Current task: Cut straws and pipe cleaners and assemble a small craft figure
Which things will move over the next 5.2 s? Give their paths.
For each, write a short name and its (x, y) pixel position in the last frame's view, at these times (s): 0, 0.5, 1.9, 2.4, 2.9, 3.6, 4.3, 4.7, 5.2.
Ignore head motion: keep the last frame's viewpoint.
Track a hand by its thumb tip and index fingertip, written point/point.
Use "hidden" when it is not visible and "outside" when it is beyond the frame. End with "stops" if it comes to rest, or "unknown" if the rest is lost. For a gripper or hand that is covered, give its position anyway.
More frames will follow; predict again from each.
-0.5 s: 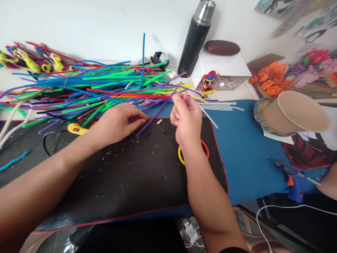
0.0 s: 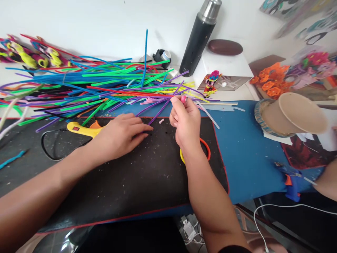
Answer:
small pink craft figure piece: (183, 100) (183, 100) (162, 109) (163, 108) stops
tiny pale pink straw piece: (161, 121) hidden hidden hidden (150, 108) (149, 104) hidden hidden hidden
left hand: (147, 132)/(151, 131) (165, 132)/(163, 134) (148, 104)/(146, 108) (148, 106)/(147, 109) (150, 105)/(147, 109) (150, 102)/(147, 109) (153, 106)/(148, 113) (151, 105)/(148, 109) (145, 88)/(145, 98)
right hand: (171, 94)/(175, 103) (170, 91)/(175, 104) (148, 105)/(152, 111) stops

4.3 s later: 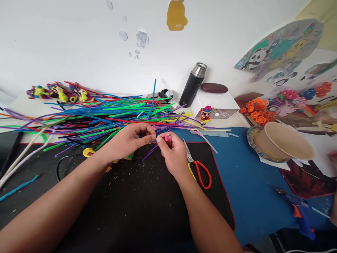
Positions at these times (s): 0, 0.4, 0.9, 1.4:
small pink craft figure piece: (167, 138) (168, 139) (168, 138) (157, 145)
left hand: (160, 136)/(155, 141) (159, 136)/(155, 138) (155, 124)/(154, 130) (143, 114)/(158, 118)
right hand: (156, 136)/(159, 141) (157, 136)/(159, 140) (157, 136)/(159, 141) (149, 144)/(149, 147)

